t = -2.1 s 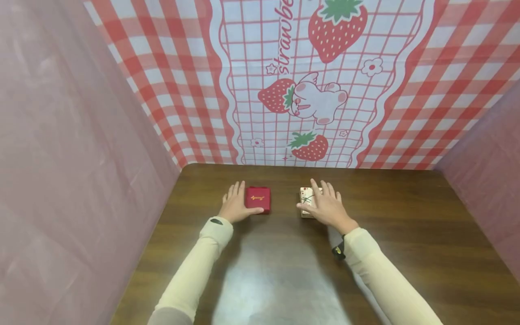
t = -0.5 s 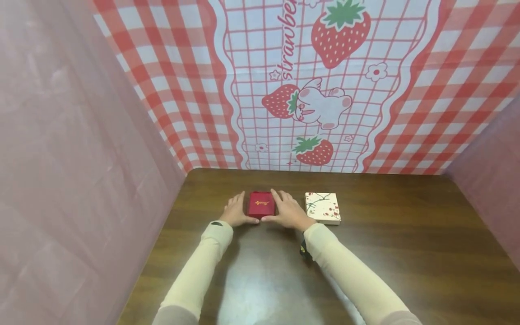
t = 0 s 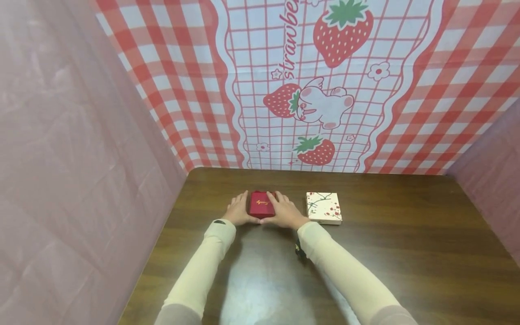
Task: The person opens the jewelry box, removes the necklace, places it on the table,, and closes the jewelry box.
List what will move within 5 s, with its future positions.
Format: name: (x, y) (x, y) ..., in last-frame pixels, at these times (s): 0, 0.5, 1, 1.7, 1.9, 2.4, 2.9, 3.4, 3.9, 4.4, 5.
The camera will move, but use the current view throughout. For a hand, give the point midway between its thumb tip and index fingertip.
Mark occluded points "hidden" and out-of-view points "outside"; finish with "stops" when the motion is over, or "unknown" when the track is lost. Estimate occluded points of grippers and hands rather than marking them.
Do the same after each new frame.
red jewelry box lid: (262, 202) (262, 203) (262, 203) (262, 205) (263, 205) (265, 203) (267, 201) (271, 198) (277, 199) (282, 204) (285, 206)
red jewelry box base: (262, 216) (262, 216) (262, 216) (262, 218) (263, 219) (265, 216) (266, 215) (270, 211) (274, 214) (279, 218) (281, 220)
left hand: (259, 205) (260, 205) (261, 205) (262, 207) (262, 207) (266, 205) (268, 202) (272, 199) (276, 201) (282, 207) (283, 209)
right hand: (269, 205) (271, 205) (271, 205) (271, 207) (270, 207) (273, 205) (273, 203) (276, 200) (282, 202) (287, 206) (289, 209)

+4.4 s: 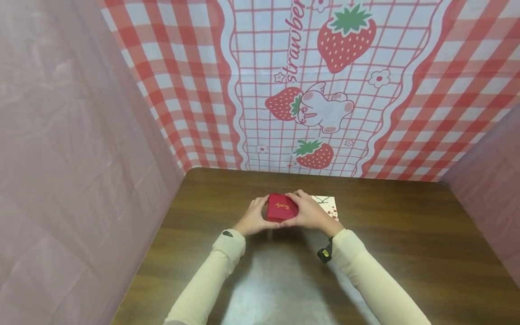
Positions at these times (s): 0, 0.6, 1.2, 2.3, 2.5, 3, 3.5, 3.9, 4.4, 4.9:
red jewelry box lid: (281, 206) (284, 208) (286, 209) (294, 200) (297, 200) (299, 202) (300, 203) (302, 205) (310, 210) (316, 220)
black foam insert: hidden hidden hidden (283, 216) (280, 213) (278, 212) (277, 211) (275, 210) stops
left hand: (281, 209) (282, 211) (283, 211) (281, 213) (278, 211) (278, 211) (276, 211) (274, 210) stops
right hand: (286, 208) (288, 211) (290, 212) (298, 205) (302, 204) (304, 205) (304, 206) (307, 208) (315, 213) (321, 222)

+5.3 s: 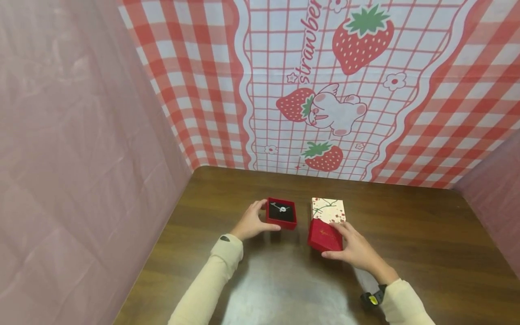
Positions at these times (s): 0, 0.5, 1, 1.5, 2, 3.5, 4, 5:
red jewelry box lid: (325, 235) (330, 248) (330, 257) (331, 259) (331, 261) (329, 268) stops
right hand: (330, 236) (333, 248) (334, 259) (336, 262) (335, 264) (314, 229) (307, 217) (292, 212)

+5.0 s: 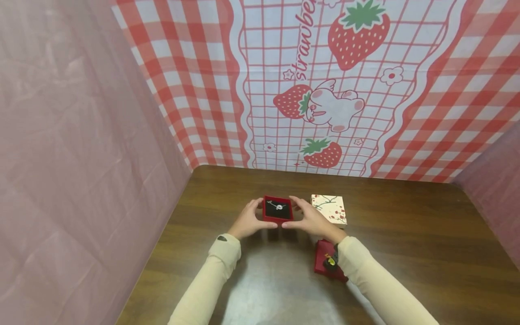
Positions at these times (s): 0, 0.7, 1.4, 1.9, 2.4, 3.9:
red jewelry box base: (278, 210) (273, 211) (268, 210) (264, 213) stops
silver pendant necklace: (279, 207) (274, 207) (270, 206) (266, 210) stops
black foam insert: (277, 209) (273, 210) (268, 209) (264, 212) stops
left hand: (275, 210) (271, 211) (267, 208) (265, 212) stops
right hand: (291, 209) (284, 210) (279, 209) (275, 212) stops

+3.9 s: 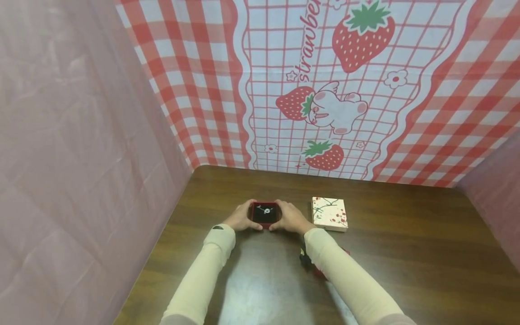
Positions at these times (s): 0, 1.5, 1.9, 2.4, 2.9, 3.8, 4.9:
right hand: (275, 216) (270, 208) (268, 210) (270, 212) (272, 211) (270, 209) (270, 204)

